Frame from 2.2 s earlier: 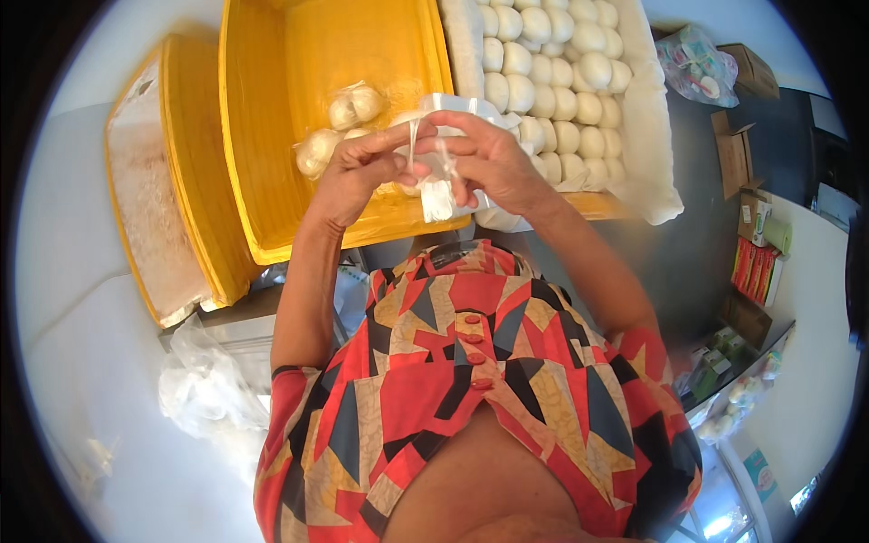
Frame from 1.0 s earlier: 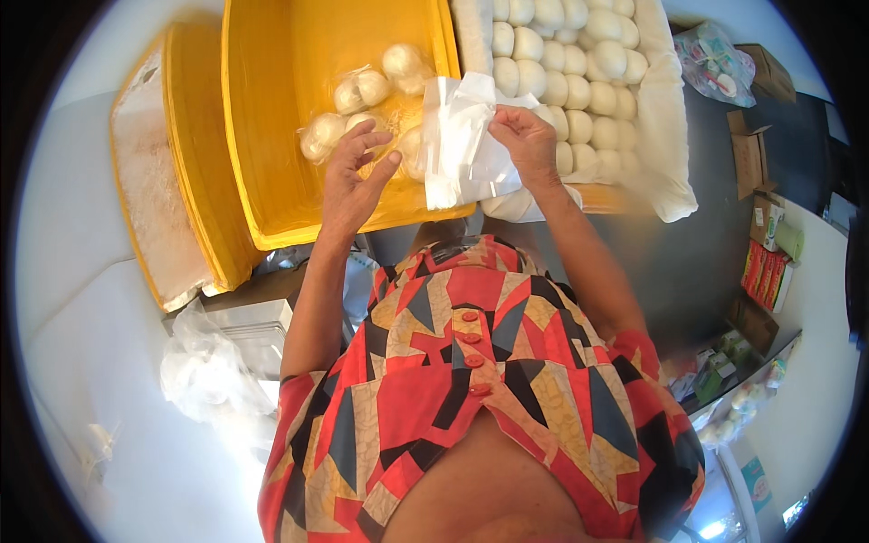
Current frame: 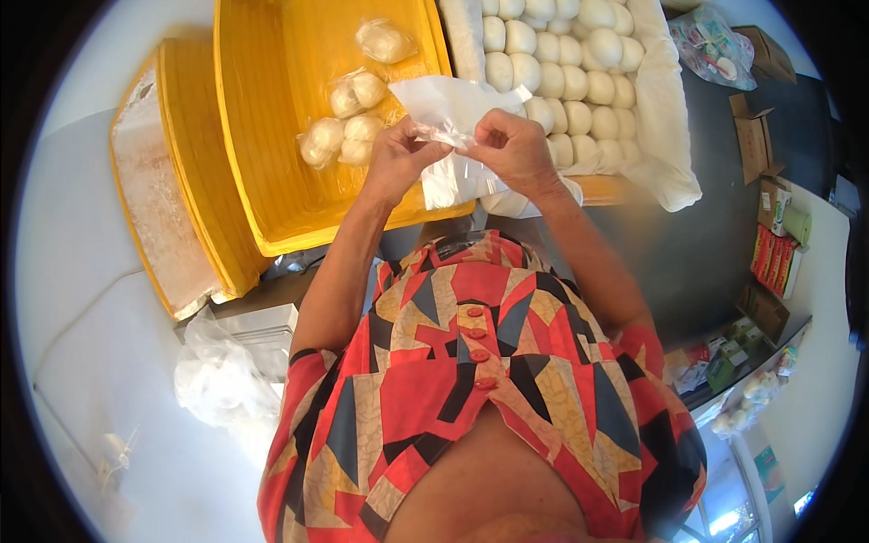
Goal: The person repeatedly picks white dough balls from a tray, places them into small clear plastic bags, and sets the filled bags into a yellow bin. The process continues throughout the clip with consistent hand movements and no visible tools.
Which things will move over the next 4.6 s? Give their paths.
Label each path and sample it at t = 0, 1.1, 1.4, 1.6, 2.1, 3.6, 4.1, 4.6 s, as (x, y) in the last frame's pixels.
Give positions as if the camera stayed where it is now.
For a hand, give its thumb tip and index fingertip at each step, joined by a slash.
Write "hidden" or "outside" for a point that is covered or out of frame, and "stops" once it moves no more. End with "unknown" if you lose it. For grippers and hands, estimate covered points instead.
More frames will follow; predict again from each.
clear plastic bag: (448, 113) (516, 87) (434, 117) (402, 133) (456, 184) (524, 110) (502, 122) (476, 114)
left hand: (446, 143)/(441, 132) (499, 94)/(508, 103) (409, 104)/(412, 92) (371, 135)/(373, 123) (420, 156)/(412, 124) (445, 118)/(437, 119) (435, 96)/(437, 78) (416, 101)/(413, 91)
right hand: (465, 144)/(481, 142) (493, 144)/(493, 129) (528, 103)/(510, 104) (474, 102)/(445, 114) (503, 132)/(485, 133) (604, 101)/(603, 106) (559, 105)/(565, 100) (568, 56)/(590, 40)

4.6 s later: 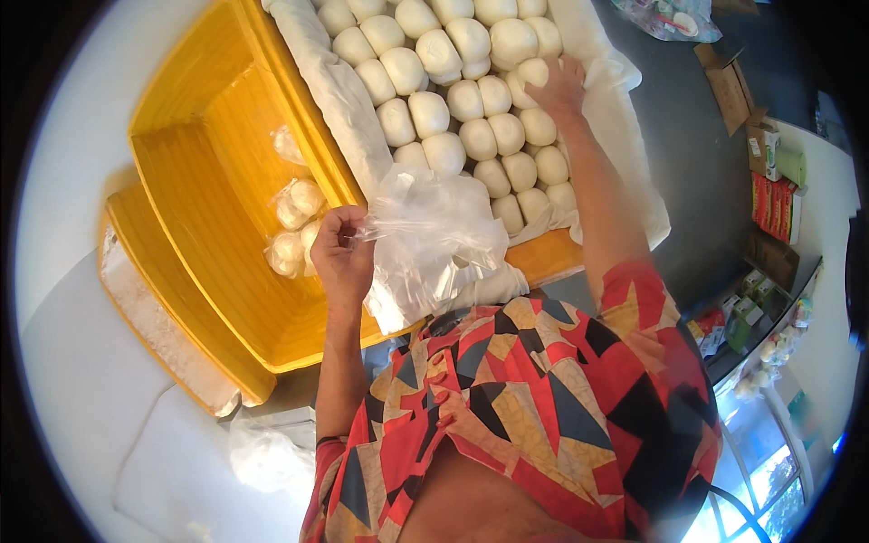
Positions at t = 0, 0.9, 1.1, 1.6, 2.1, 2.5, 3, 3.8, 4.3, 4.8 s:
clear plastic bag: (432, 220) (424, 188) (437, 211) (423, 210) (417, 260) (404, 325) (404, 295) (334, 323) (343, 248) (343, 248)
pair of white buns: (530, 81) (442, 226) (444, 216) (422, 208) (423, 260) (406, 331) (404, 300) (334, 327) (343, 251) (343, 251)
left hand: (372, 223)/(365, 216) (398, 212)/(400, 196) (409, 236)/(413, 223) (349, 213)/(352, 197) (343, 315)/(353, 281) (364, 344)/(354, 308) (342, 327)/(339, 276) (318, 350)/(287, 320) (343, 315)/(325, 289) (370, 270)/(367, 245)
right hand: (525, 86)/(544, 60) (450, 253)/(434, 208) (444, 221)/(446, 187) (506, 232)/(509, 225) (487, 265)/(486, 262) (393, 351)/(393, 296) (456, 290)/(448, 252) (372, 361)/(349, 324) (395, 271)/(396, 259) (423, 235)/(415, 228)

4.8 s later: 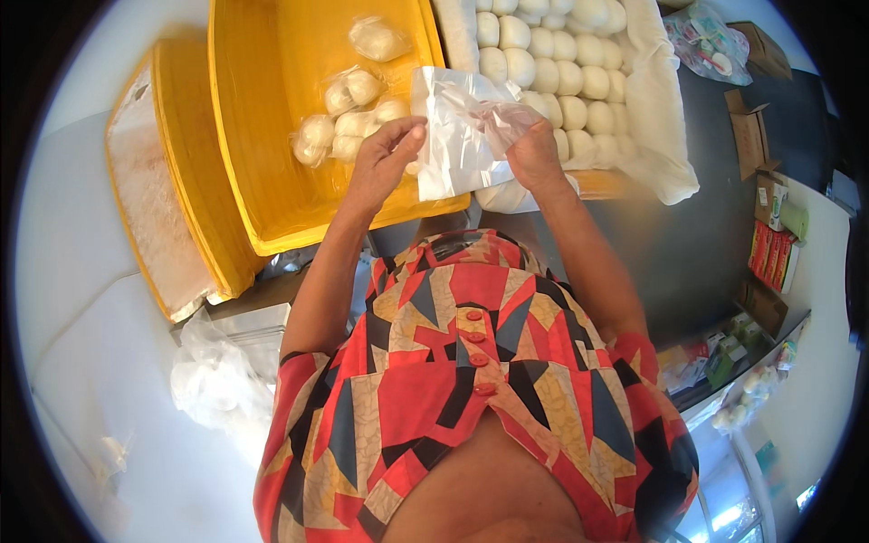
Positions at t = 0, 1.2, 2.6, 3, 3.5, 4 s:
clear plastic bag: (478, 119) (590, 84) (421, 66) (437, 64) (463, 121) (462, 120)
left hand: (423, 134)/(420, 120) (497, 162)/(496, 130) (372, 108)/(402, 26) (341, 107)/(383, 47) (453, 70)/(457, 69) (449, 72)/(433, 71)
right hand: (486, 118)/(478, 111) (630, 109)/(633, 104) (529, 92)/(486, 111) (528, 42)/(517, 39) (505, 98)/(499, 87) (487, 120)/(499, 123)

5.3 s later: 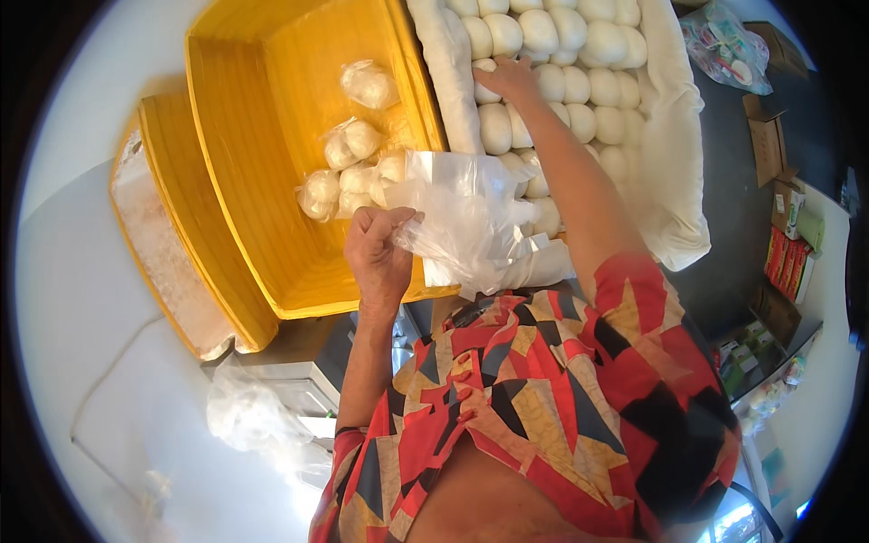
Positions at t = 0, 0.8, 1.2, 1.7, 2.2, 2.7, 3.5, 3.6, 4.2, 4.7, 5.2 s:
clear plastic bag: (459, 231) (434, 243) (431, 190) (410, 186) (385, 272) (397, 284) (422, 243) (416, 253) (379, 288) (331, 274) (331, 274)
pair of white buns: (494, 80) (545, 91) (598, 111) (418, 182) (391, 274) (399, 284) (421, 242) (414, 253) (379, 289) (331, 274) (331, 274)
left hand: (407, 227)/(413, 213) (389, 240)/(385, 234) (375, 145)/(364, 148) (400, 213)/(389, 226) (326, 255)/(320, 212) (400, 276)/(383, 186) (337, 240)/(363, 211) (340, 244)/(368, 214) (336, 285)/(317, 249) (360, 256)/(342, 230) (421, 195)/(419, 197)
right hand: (466, 76)/(498, 60) (564, 83)/(555, 79) (642, 126)/(607, 84) (423, 195)/(433, 155) (398, 236)/(401, 220) (385, 284)/(377, 216) (487, 221)/(496, 208) (481, 229)/(479, 213) (378, 280)/(372, 247) (454, 192)/(457, 186) (442, 238)/(453, 212)

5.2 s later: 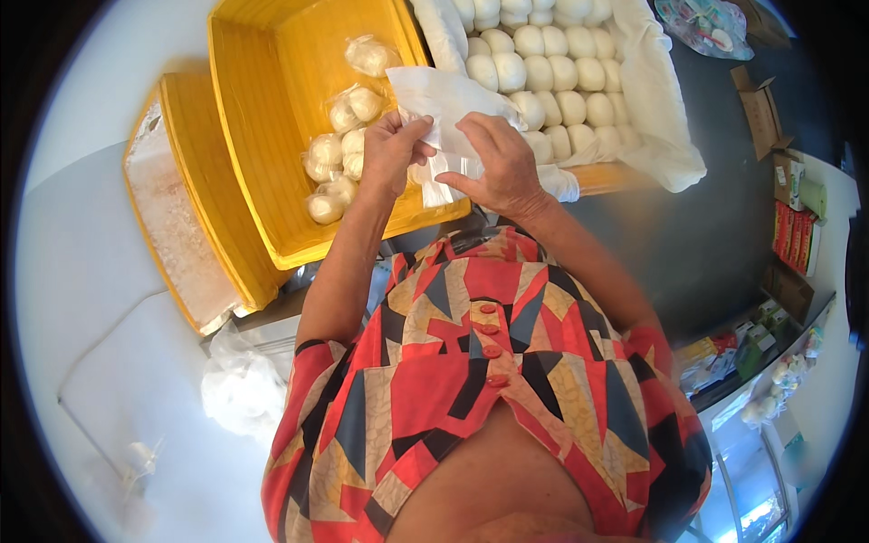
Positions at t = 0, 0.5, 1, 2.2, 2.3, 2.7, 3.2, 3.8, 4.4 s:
clear plastic bag: (441, 106) (451, 119) (462, 124) (505, 96) (560, 67) (565, 78) (415, 112) (409, 122) (471, 117)
left hand: (429, 118)/(427, 122) (444, 146)/(441, 137) (460, 152)/(463, 144) (474, 137)/(478, 116) (490, 148)/(495, 129) (517, 103)/(528, 103) (344, 96)/(368, 73) (394, 142)/(380, 129) (458, 131)/(458, 100)
right hand: (452, 159)/(463, 128) (469, 146)/(482, 139) (461, 164)/(485, 157) (539, 100)/(533, 98) (610, 90)/(606, 83) (543, 116)/(540, 110) (570, 215)/(551, 239) (434, 144)/(451, 144) (479, 115)/(491, 115)

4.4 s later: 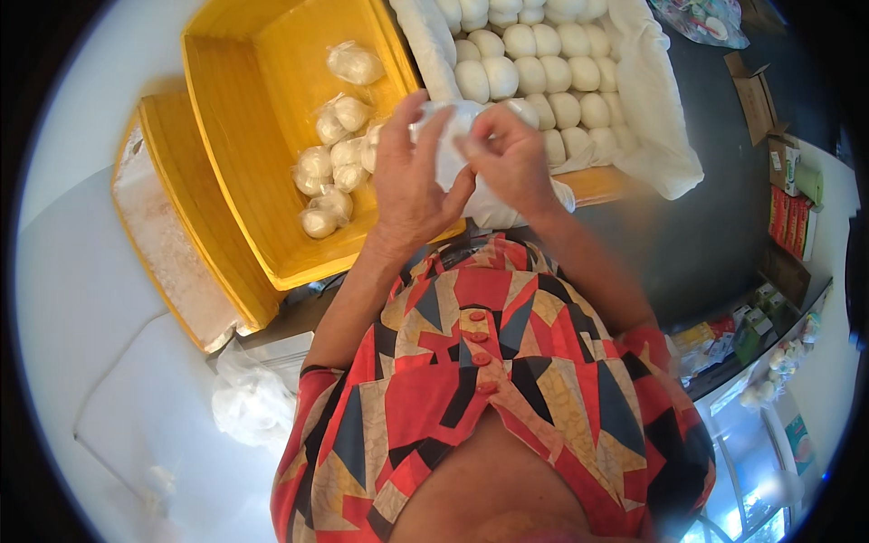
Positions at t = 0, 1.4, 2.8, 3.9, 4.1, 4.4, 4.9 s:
clear plastic bag: (459, 143) (447, 131) (445, 157) (282, 99) stops
pair of white buns: (486, 79) (487, 195) (442, 168) (282, 99) stops
clear plastic bag: hidden hidden hidden (428, 149) (432, 161) (382, 170) (355, 201)
left hand: (446, 155)/(444, 125) (410, 133)/(404, 129) (366, 146)/(368, 168) (361, 203)/(343, 177) (417, 157)/(417, 151) (323, 168)/(325, 161) (279, 227)/(279, 217)
right hand: (467, 139)/(480, 138) (539, 179)/(483, 140) (495, 147)/(497, 125) (443, 151)/(444, 147) (437, 161)/(430, 144) (454, 152)/(446, 134) (413, 128)/(387, 156)

